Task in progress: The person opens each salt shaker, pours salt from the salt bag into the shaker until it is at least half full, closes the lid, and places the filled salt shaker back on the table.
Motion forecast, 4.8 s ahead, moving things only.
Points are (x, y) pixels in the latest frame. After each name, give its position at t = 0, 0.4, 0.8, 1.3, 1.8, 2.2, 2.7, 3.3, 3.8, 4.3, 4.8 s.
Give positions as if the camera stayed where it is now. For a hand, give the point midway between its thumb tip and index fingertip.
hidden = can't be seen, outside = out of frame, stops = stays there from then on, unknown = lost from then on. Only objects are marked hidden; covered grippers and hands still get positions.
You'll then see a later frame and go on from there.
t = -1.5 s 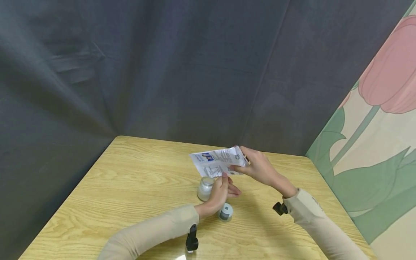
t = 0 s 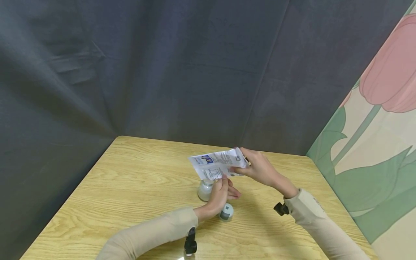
white printed salt bag: (217, 163) (217, 163) (217, 163) (219, 162) (219, 161) (218, 161) (220, 163) (228, 162) (230, 162) (233, 164) (235, 165)
right hand: (235, 164) (235, 164) (235, 164) (237, 162) (237, 162) (237, 161) (238, 163) (243, 165) (244, 167) (248, 166) (255, 163)

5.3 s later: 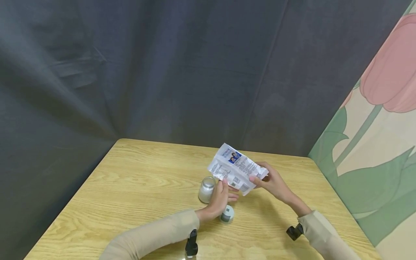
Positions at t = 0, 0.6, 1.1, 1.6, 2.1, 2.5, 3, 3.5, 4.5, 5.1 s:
white printed salt bag: (237, 169) (240, 170) (241, 172) (242, 175) (247, 179) (252, 182) (255, 188) (256, 189) (253, 187) (254, 186)
left hand: (234, 181) (234, 178) (234, 179) (235, 181) (239, 184) (242, 184) (244, 193) (245, 190) (238, 183) (237, 179)
right hand: (256, 172) (255, 180) (255, 181) (254, 181) (256, 185) (257, 188) (260, 193) (261, 194) (265, 196) (273, 199)

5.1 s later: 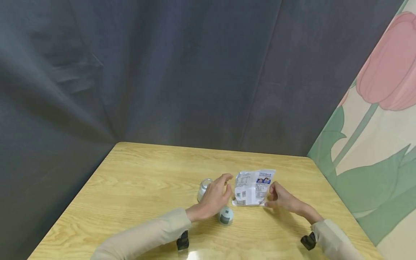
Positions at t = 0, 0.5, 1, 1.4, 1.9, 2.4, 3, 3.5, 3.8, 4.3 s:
left hand: (236, 181) (233, 178) (227, 178) (223, 176) (220, 179) (217, 182) (215, 186) stops
right hand: (272, 199) (274, 210) (266, 216) (260, 215) (251, 213) (241, 210) (229, 213) stops

